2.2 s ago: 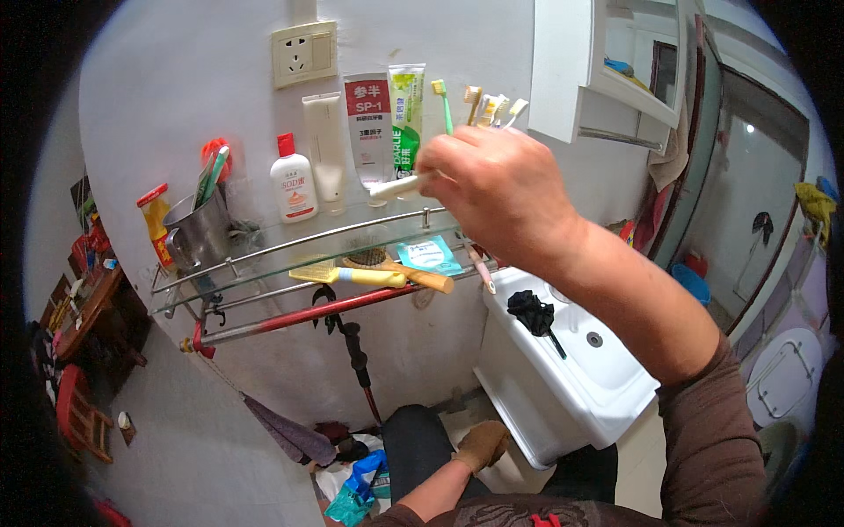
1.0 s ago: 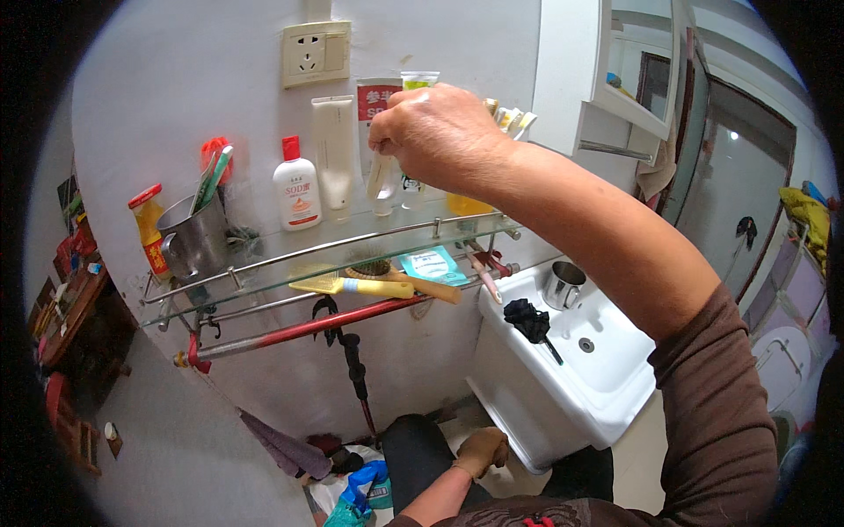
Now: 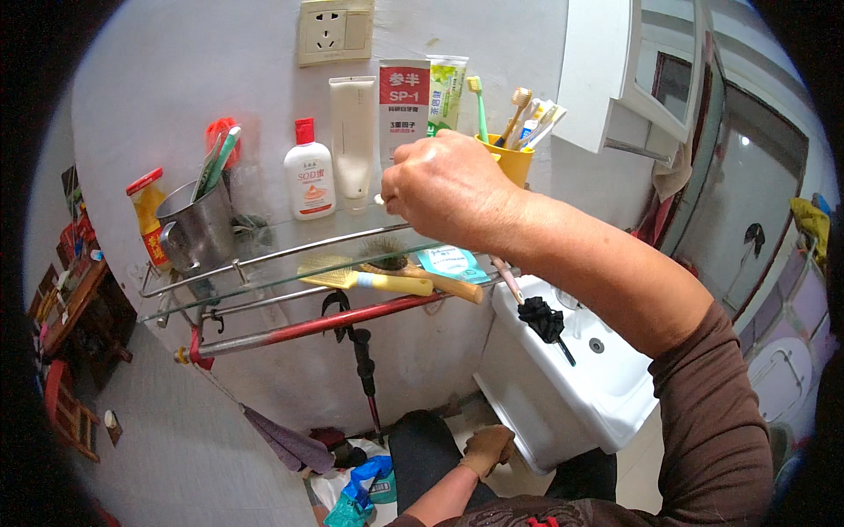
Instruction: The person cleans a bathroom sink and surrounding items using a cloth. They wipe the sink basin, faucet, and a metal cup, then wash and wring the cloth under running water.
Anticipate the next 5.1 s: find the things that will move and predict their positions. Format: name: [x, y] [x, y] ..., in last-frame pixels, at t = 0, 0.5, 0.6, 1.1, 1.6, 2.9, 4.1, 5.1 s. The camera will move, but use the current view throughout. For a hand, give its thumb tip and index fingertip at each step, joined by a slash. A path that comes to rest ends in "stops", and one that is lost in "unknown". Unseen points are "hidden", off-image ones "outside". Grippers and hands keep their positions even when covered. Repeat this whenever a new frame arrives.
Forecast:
small white tube: [380, 199] [398, 215] stops
black and teal cosmetic pen: [566, 350] [566, 350] [566, 350] [566, 350] [566, 350] [592, 405] [541, 448] [533, 441]
brown cloth: [488, 449] [487, 449] [486, 450] [482, 452] [484, 452] [525, 435] [526, 432] [513, 431]
left hand: [508, 452]/[501, 456] [511, 444]/[506, 456] [510, 444]/[506, 454] [503, 437]/[509, 453] [502, 434]/[510, 449] [544, 440]/[560, 429] [541, 405]/[548, 417] [543, 423]/[539, 418]
right hand: [398, 197]/[404, 191] [432, 183]/[430, 181] [458, 180]/[458, 174] [611, 293]/[609, 289] [554, 346]/[558, 340] [599, 408]/[587, 412] [546, 451]/[531, 454] [541, 473]/[549, 474]

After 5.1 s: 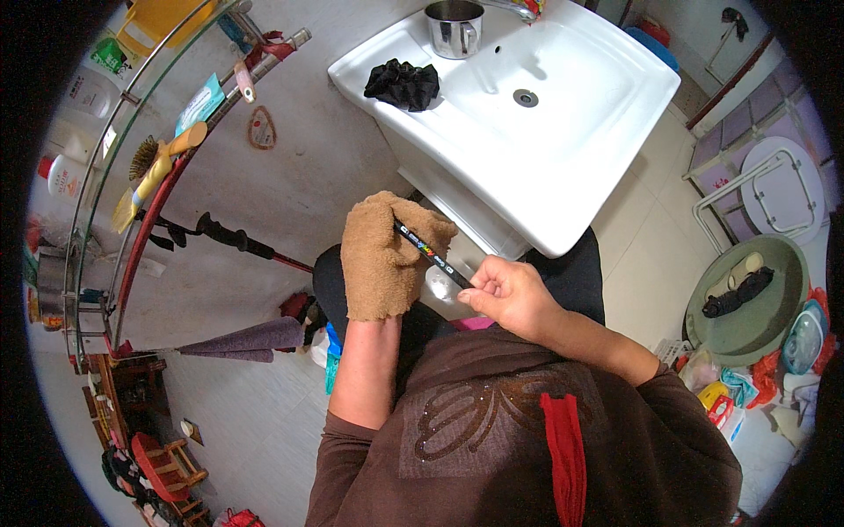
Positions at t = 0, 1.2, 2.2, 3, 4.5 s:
black and teal cosmetic pen: [433, 256] [397, 236] [425, 248] stops
brown cloth: [388, 253] [362, 251] [393, 256] [385, 259] [393, 270]
left hand: [431, 230]/[423, 224] [407, 224]/[402, 223] [388, 215]/[408, 215] [423, 232]/[417, 219] [440, 243]/[431, 235]
right hand: [462, 297]/[478, 294] [462, 307]/[468, 303] [471, 273]/[455, 267] [467, 288]/[466, 228] [474, 268]/[461, 294]

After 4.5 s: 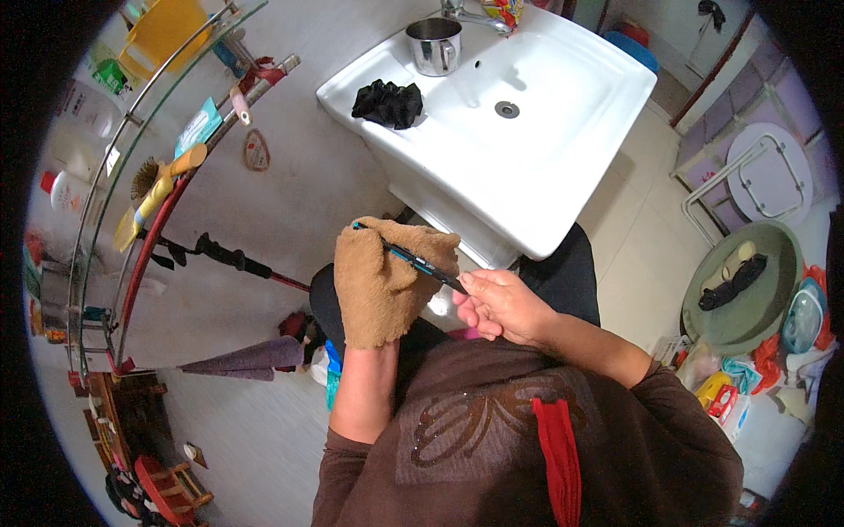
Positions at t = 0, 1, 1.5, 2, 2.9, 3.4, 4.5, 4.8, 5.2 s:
black and teal cosmetic pen: [414, 260] [431, 247] [596, 193] [643, 272] [648, 171] [198, 144] [70, 264] stops
brown cloth: [386, 279] [409, 273] [402, 270] [417, 248] [419, 276] [425, 280] [428, 277] [424, 289] [421, 287]
left hand: [429, 252]/[420, 245] [459, 250]/[452, 242] [432, 258]/[431, 252] [450, 226]/[444, 222] [440, 280]/[455, 268] [440, 279]/[440, 278] [453, 271]/[449, 261] stops
right hand: [464, 276]/[453, 301] [481, 274]/[470, 297] [608, 245]/[602, 241] [633, 294]/[625, 295] [650, 208]/[646, 203] [294, 109]/[264, 74] [138, 300]/[86, 293] [274, 275]/[241, 263] [381, 268]/[370, 258]

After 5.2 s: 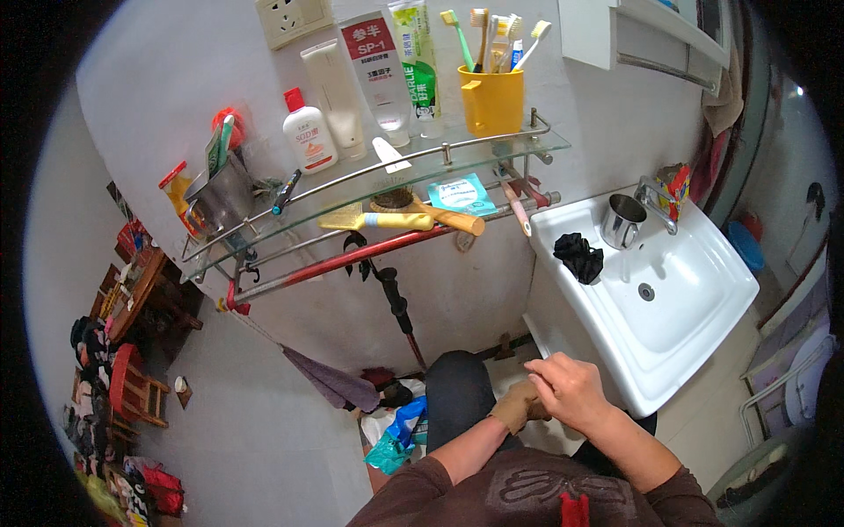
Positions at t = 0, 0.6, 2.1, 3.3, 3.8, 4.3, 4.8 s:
black flower hair claw: [578, 257] [578, 257] [603, 223] [362, 331] [386, 335] [394, 326] [400, 330]
left hand: [552, 406]/[554, 399] [541, 387]/[547, 394] [540, 386]/[542, 399] [554, 386]/[559, 377] [555, 394]/[559, 374] stops
right hand: [534, 379]/[532, 369] [580, 362]/[580, 353] [609, 229]/[613, 199] [389, 337]/[375, 330] [400, 328]/[383, 325] [416, 329]/[399, 328] [421, 327]/[407, 327]

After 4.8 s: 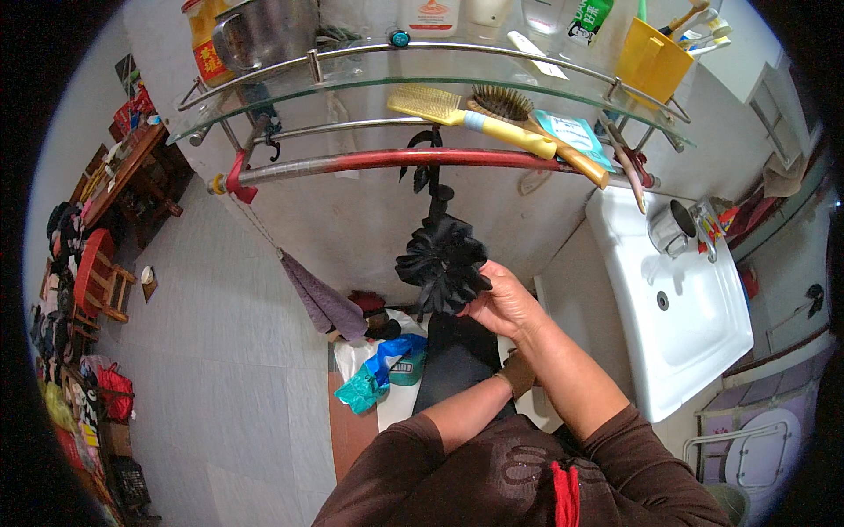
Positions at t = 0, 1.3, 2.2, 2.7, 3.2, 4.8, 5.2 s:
black flower hair claw: [443, 263] [408, 271] [354, 202] [339, 157] [333, 129] stops
brown cloth: [518, 374] [518, 375] [517, 380] hidden hidden [552, 389] [544, 404]
left hand: [558, 369]/[564, 356] [550, 360]/[561, 347] [549, 357]/[556, 342] [545, 353]/[559, 348] [542, 353]/[554, 349] [572, 370]/[582, 350] [571, 395]/[571, 384]
right hand: [468, 267]/[445, 261] [426, 281]/[421, 268] [391, 190]/[368, 192] [368, 164]/[354, 163] [351, 168]/[344, 165] [573, 402]/[604, 365] [581, 399]/[590, 376]

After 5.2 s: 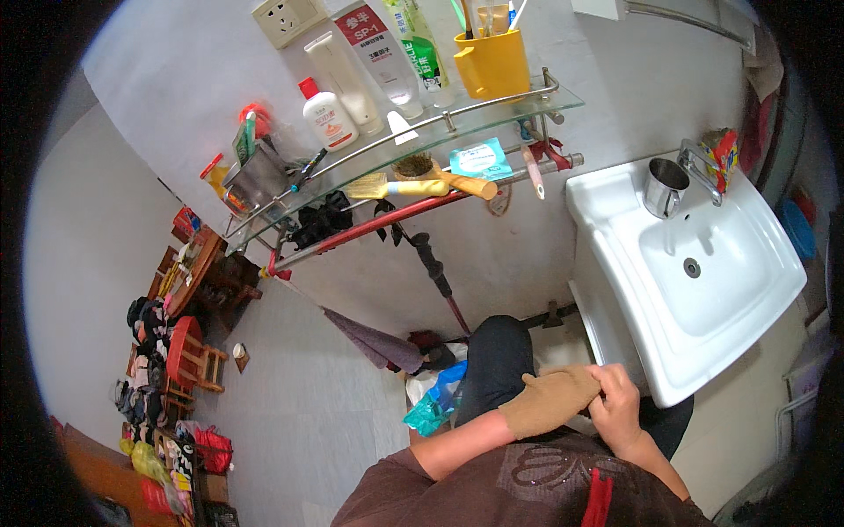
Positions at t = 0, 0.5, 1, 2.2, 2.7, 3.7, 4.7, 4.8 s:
brown cloth: [550, 399] [509, 385] [367, 344] [315, 323] [262, 276] [308, 269] [369, 307] [386, 290]
left hand: [578, 388]/[579, 377] [537, 400]/[542, 345] [348, 331]/[334, 310] [327, 307]/[300, 290] [270, 254]/[264, 248] [287, 253]/[286, 248] [367, 296]/[348, 264] [386, 276]/[363, 243]
right hand: [590, 391]/[593, 366] [578, 390]/[583, 359] [568, 395]/[567, 378] [552, 403]/[551, 395] [541, 403]/[539, 394] [539, 399]/[539, 391] [519, 372]/[519, 359] [513, 340]/[514, 325]

